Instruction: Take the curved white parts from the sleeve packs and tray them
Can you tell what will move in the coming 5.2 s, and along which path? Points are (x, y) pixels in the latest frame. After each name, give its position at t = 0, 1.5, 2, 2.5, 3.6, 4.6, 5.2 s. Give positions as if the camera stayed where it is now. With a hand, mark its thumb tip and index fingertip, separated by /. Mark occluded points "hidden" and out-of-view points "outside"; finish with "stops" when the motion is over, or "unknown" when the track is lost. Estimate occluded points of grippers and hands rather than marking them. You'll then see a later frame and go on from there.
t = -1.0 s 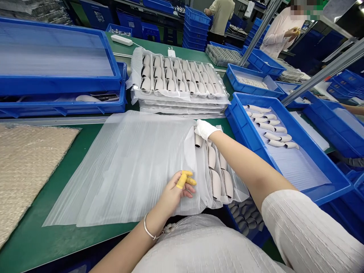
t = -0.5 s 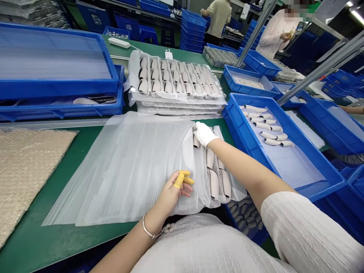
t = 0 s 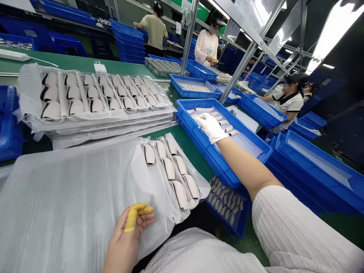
pair of curved white shell halves: hidden hidden hidden (176, 146) (163, 213) (154, 208) (148, 214)
left hand: (139, 206)/(143, 206) (136, 203)/(133, 210) (129, 208)/(123, 214) (138, 203)/(135, 186) (162, 215)/(170, 207) (165, 214)/(160, 214) (139, 215)/(163, 214)

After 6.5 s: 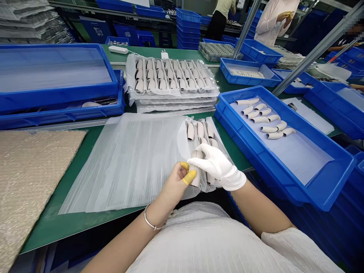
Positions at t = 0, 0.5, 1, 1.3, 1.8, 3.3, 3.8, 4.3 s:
pair of curved white shell halves: (196, 168) (195, 166) (192, 167) (193, 168) (195, 170) hidden hidden (194, 151)
left hand: (197, 169)/(190, 169) (191, 163)/(197, 170) (185, 164)/(195, 167) (189, 164)/(193, 166) (189, 166)/(202, 171) (179, 162)/(188, 167) stops

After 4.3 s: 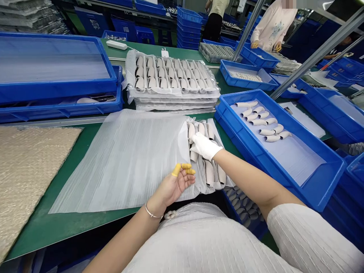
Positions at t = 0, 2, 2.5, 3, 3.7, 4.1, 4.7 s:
pair of curved white shell halves: (282, 132) (283, 131) (271, 134) (245, 141) (203, 170) (204, 176) (199, 169)
left hand: (180, 164)/(189, 168) (183, 162)/(185, 166) (183, 161)/(187, 166) (203, 175)/(197, 157) (201, 175)/(203, 173) (207, 179)/(207, 179) (205, 178)/(201, 180)
right hand: (190, 150)/(191, 144) (281, 130)/(283, 132) unknown

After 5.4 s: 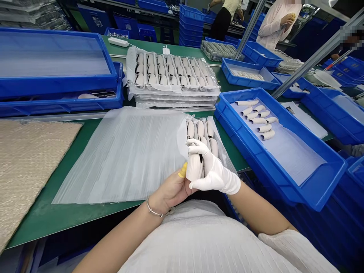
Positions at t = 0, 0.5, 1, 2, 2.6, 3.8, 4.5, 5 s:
left hand: (192, 164)/(197, 174) (188, 163)/(196, 168) (193, 169)/(199, 169) (200, 172)/(190, 168) (191, 165)/(204, 174) (189, 163)/(194, 167) (186, 160)/(194, 166) (192, 164)/(201, 170)
right hand: (190, 190)/(189, 151) (189, 188)/(187, 156) (205, 142)/(205, 137) (196, 153)/(203, 159) (202, 147)/(199, 155) unknown

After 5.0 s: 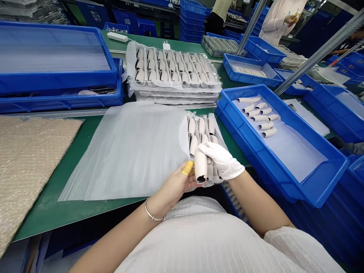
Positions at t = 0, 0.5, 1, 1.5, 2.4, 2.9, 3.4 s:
left hand: (194, 160)/(202, 167) (206, 169)/(203, 176) (204, 168)/(199, 176) (182, 166)/(184, 168) (190, 189)/(193, 181) (189, 188)/(190, 186) (189, 188)/(191, 186)
right hand: (198, 146)/(199, 153) (191, 154)/(200, 162) (193, 152)/(199, 160) (194, 157)/(203, 159) (194, 154)/(206, 158) (194, 158)/(198, 159) (194, 161)/(197, 161)

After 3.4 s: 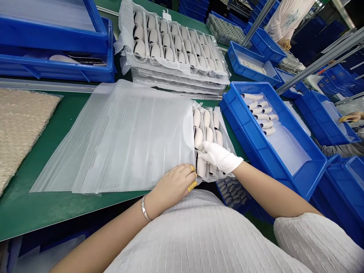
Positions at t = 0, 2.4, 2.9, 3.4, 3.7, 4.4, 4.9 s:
pair of curved white shell halves: (265, 121) (269, 122) (268, 119) (266, 113) (207, 143) (210, 157) (210, 158)
translucent white foam sheet: (139, 141) (148, 140) stops
right hand: (198, 155)/(202, 155) (274, 120)/(274, 122) unknown

